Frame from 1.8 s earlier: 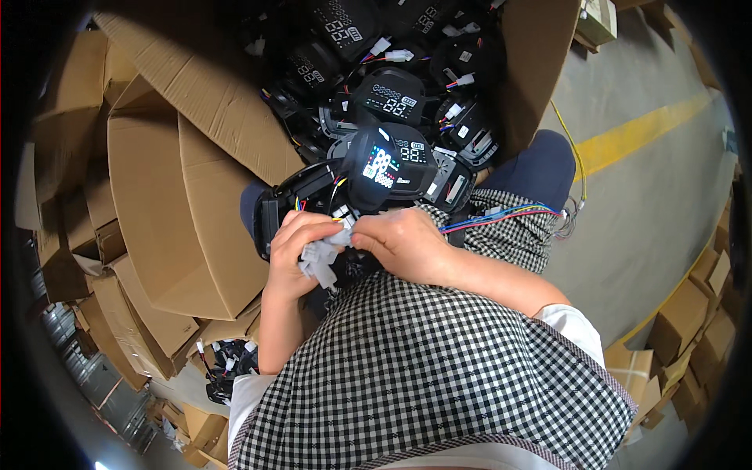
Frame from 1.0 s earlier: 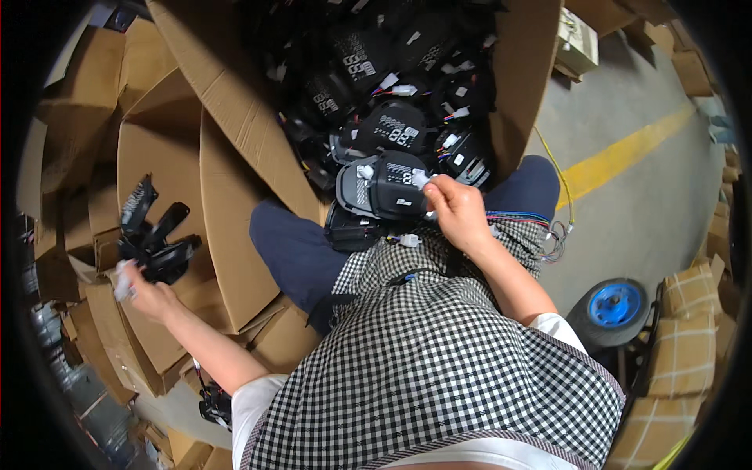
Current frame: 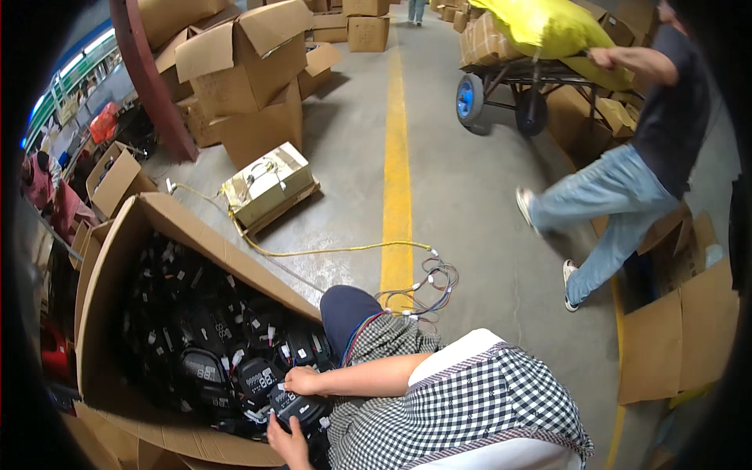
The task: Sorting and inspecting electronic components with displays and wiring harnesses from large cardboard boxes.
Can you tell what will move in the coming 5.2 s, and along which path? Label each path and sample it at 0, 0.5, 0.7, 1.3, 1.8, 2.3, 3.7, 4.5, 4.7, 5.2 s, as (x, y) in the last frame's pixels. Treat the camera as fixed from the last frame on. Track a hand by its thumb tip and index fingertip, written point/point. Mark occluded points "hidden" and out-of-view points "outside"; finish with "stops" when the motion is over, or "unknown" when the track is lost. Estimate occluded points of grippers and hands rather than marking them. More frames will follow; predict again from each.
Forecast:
multicolored test cable with white plug: (362, 329) (356, 329) (358, 331) (369, 320) (358, 326) (358, 340) (357, 355) (361, 323) (345, 333) (359, 343)
black display unit with wires: (294, 405) (278, 404) (287, 415) (305, 413) (298, 418) (305, 431) (293, 443) (299, 449) (301, 450) (279, 459)
black display unit with wires: hidden hidden hidden hidden (258, 381) (287, 409) (276, 421) (276, 421) (276, 421) (291, 411)
left hand: (290, 420)/(266, 416) (282, 427)/(269, 424) (270, 448)/(272, 427) (265, 445)/(254, 430) (279, 437)/(272, 433) (289, 428)/(281, 424) (320, 442)/(314, 440) (280, 453)/(282, 455) (282, 445)/(285, 446) (306, 440)/(299, 434)
right hand: (284, 388)/(290, 389) (268, 384)/(272, 390) (270, 404)/(277, 408) (289, 421)/(285, 416) (268, 409)/(267, 404) (287, 418)/(299, 423) (318, 409)/(327, 407) (294, 377)/(294, 373) (258, 371)/(259, 369) (321, 432)/(323, 426)

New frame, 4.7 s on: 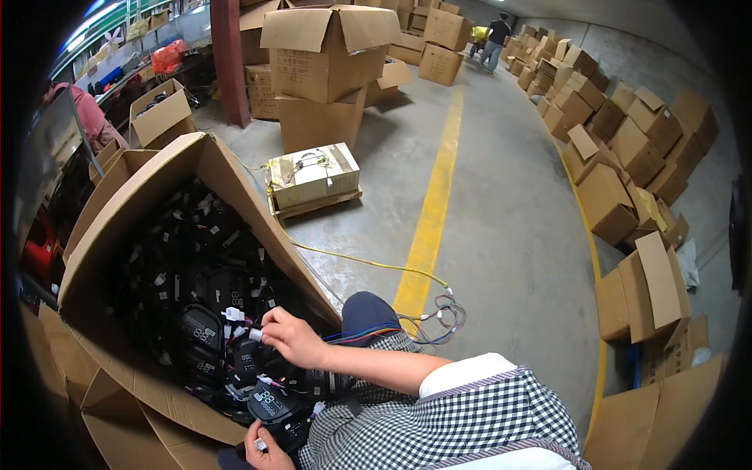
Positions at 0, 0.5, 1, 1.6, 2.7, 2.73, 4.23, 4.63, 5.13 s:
multicolored test cable with white plug: (367, 335) (372, 350) (376, 357) (378, 355) (348, 361) (350, 360) (339, 324) (345, 336) (362, 362)
black display unit with wires: (286, 437) (256, 440) (259, 431) (252, 440) (253, 454) (253, 453) (279, 438) (281, 444) (262, 453)
black display unit with wires: (273, 402) (287, 396) (283, 401) (273, 411) (244, 431) (244, 430) (267, 408) (257, 417) (246, 426)
black display unit with wires: hidden hidden (312, 377) (303, 397) (243, 399) (244, 397) (245, 425) (256, 408) (270, 389)
black display unit with wires: (249, 358) (249, 358) (249, 358) (249, 358) (249, 358) (249, 358) (245, 367) (218, 373) (251, 387)
left hand: (265, 427)/(266, 429) (289, 429)/(283, 421) (313, 432)/(303, 422) (283, 438)/(276, 430) (280, 414)/(270, 402) (279, 413)/(270, 402) (254, 451)/(253, 455) (248, 429)/(241, 430) (295, 418)/(280, 408)
right hand: (266, 347)/(268, 345) (306, 425)/(309, 419) (319, 423)/(330, 426) (300, 388)/(306, 393) (292, 408)/(286, 406) (294, 405)/(291, 403) (239, 354)/(241, 352) (241, 397)/(242, 390) (298, 410)/(294, 416)

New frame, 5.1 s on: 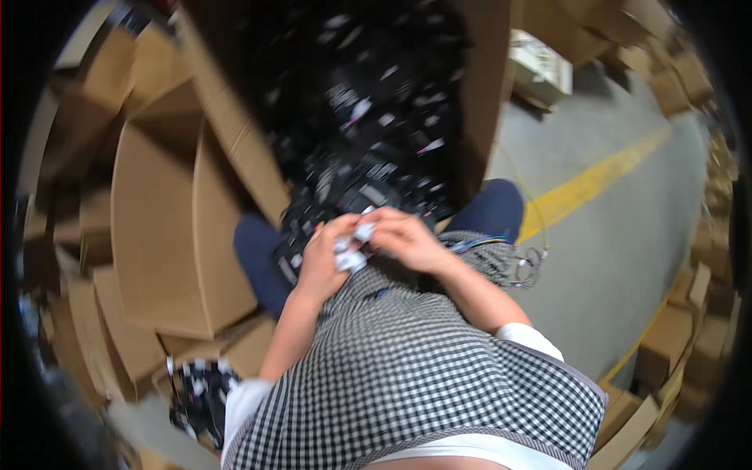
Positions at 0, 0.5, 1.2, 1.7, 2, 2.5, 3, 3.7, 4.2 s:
multicolored test cable with white plug: (476, 243) (470, 242) (472, 248) (484, 228) (489, 218) (446, 217) (458, 237) (476, 248) (476, 247)
black display unit with wires: (294, 256) (285, 268) (286, 264) (244, 266) (161, 293) hidden hidden hidden hidden
black display unit with wires: (308, 217) (294, 229) (296, 225) (269, 238) (140, 288) hidden hidden hidden hidden
black display unit with wires: (370, 197) (367, 209) (370, 211) (285, 219) (104, 283) hidden hidden hidden hidden
black display unit with wires: (347, 182) (334, 188) (335, 188) (239, 189) (133, 255) hidden hidden hidden hidden
black display unit with wires: hidden hidden hidden hidden (331, 167) (329, 202) (334, 198) (325, 224) (328, 220)
left hand: (360, 244)/(356, 223) (356, 248)/(354, 231) (364, 254)/(364, 240) (171, 251)/(167, 244) (123, 287)/(120, 289) (193, 260)/(184, 247) (359, 247)/(357, 225) (369, 273)/(363, 256) (373, 276)/(367, 260)
right hand: (373, 239)/(362, 241) (384, 234)/(387, 234) (385, 248)/(384, 258) (401, 155)/(396, 165) (342, 140)/(340, 144) (353, 214)/(349, 205) (366, 248)/(358, 240) (375, 255)/(380, 268) (381, 253)/(387, 264)

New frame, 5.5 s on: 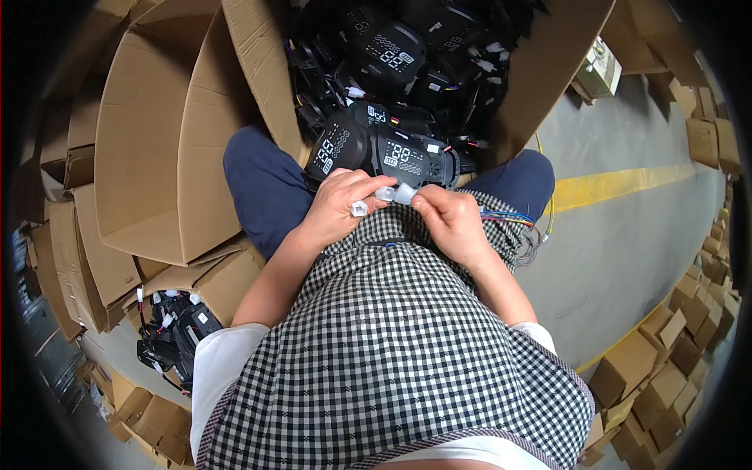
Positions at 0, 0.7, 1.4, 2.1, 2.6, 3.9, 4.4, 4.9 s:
multicolored test cable with white plug: (505, 216) (522, 229) (480, 216) (518, 230) (507, 239) (498, 229) stops
black display unit with wires: (335, 149) (333, 136) (295, 171) (315, 185) (319, 206) (352, 168) (284, 92) (142, 144)
black display unit with wires: (405, 159) (389, 157) (337, 158) (355, 167) (354, 166) (378, 142) (287, 144) (137, 178)
black display unit with wires: (444, 162) (428, 163) (408, 173) (405, 175) (409, 201) (386, 158) (284, 185) (150, 182)
left hand: (383, 204)/(391, 182) (355, 173)/(354, 160) (376, 195)/(392, 167) (407, 243)/(406, 228) (404, 279)/(402, 266) (322, 153)/(339, 145) (227, 160)/(230, 147) (74, 250)/(74, 225)
right hand: (416, 199)/(417, 206) (454, 151)/(446, 158) (386, 207)/(377, 194) (446, 244)/(447, 243) (433, 280)/(442, 282) (386, 224)/(384, 216) (354, 216)/(354, 220) (349, 212)/(355, 218)

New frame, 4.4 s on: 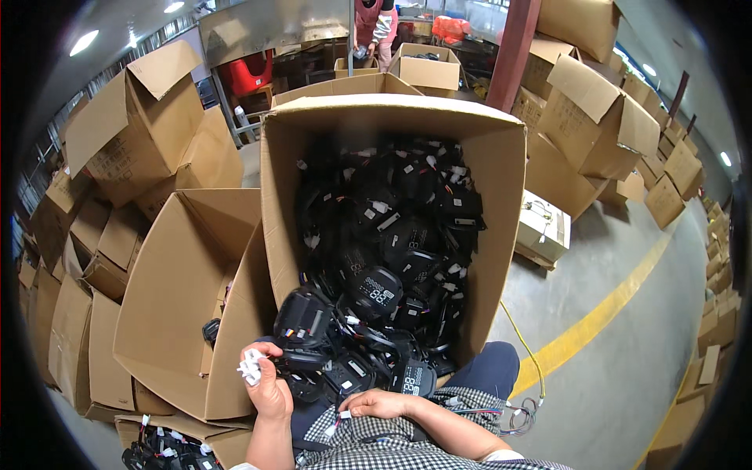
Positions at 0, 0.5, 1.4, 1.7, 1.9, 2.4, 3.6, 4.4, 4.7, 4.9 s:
multicolored test cable with white plug: (472, 410) (473, 408) (482, 407) (482, 411) (479, 408) (466, 402) (483, 392) (475, 389) (482, 392) (470, 400)
black display unit with wires: (302, 320) (190, 316) hidden hidden hidden hidden hidden hidden hidden hidden
black display unit with wires: (303, 356) (189, 341) hidden hidden hidden hidden hidden hidden hidden hidden
black display unit with wires: (302, 383) (201, 350) hidden hidden hidden hidden hidden hidden hidden hidden
black display unit with wires: (350, 376) (345, 373) (376, 389) (378, 396) (387, 388) (344, 369) (340, 371) (356, 373) (336, 361) (337, 363)
black display unit with wires: hidden hidden hidden hidden hidden hidden (380, 343) (392, 356) (385, 350) (384, 354)
left hand: (262, 358)/(264, 349) (117, 350)/(122, 334) (366, 390)/(375, 364) (391, 385)/(393, 365) (374, 362)/(377, 358) (402, 373)/(401, 363) (377, 400)/(376, 389) (337, 341)/(347, 331) (374, 380)/(372, 366) (378, 393)/(376, 377)
right hand: (351, 413)/(351, 417) (347, 410)/(352, 415) (381, 372)/(369, 369) (399, 378)/(386, 378) (410, 371)/(398, 372) (355, 400)/(351, 399) (421, 355)/(422, 359) (415, 387)/(413, 380) (409, 372)/(409, 381) (388, 383)/(386, 394)

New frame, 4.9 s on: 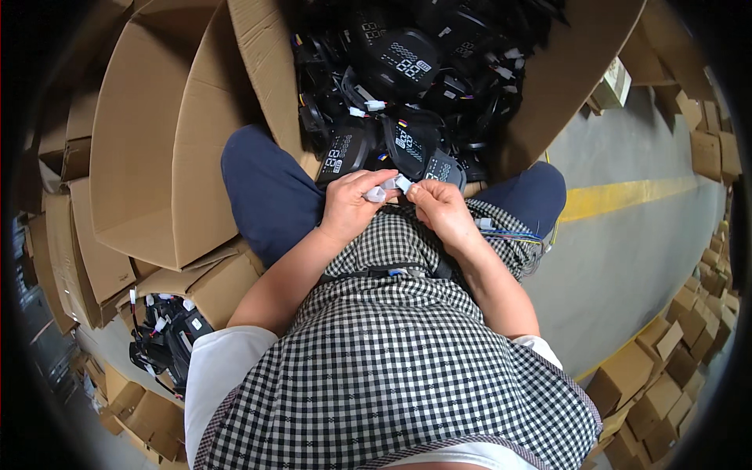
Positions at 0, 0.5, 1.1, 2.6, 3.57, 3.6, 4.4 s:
multicolored test cable with white plug: (511, 235) (510, 235) (514, 210) (510, 228) (521, 206) (519, 203) (492, 193)
black display unit with wires: (343, 153) (343, 156) (323, 207) (310, 199) stops
black display unit with wires: (408, 143) (405, 141) (329, 164) (338, 182) (345, 185) (341, 183) (333, 185)
black display unit with wires: hidden hidden (379, 153) (412, 195) (413, 192) (410, 189) (404, 182)
left hand: (396, 198)/(394, 175) (377, 210)/(384, 189) (270, 181)/(267, 168) (380, 227)/(376, 221) (381, 242)/(373, 228) (380, 241)/(372, 227) (378, 230)/(368, 214)
right hand: (410, 186)/(406, 201) (391, 201)/(388, 213) (396, 131)/(398, 130) (414, 232)/(416, 232) (391, 133)/(389, 131) (392, 137)/(389, 134) (378, 128)/(374, 123)

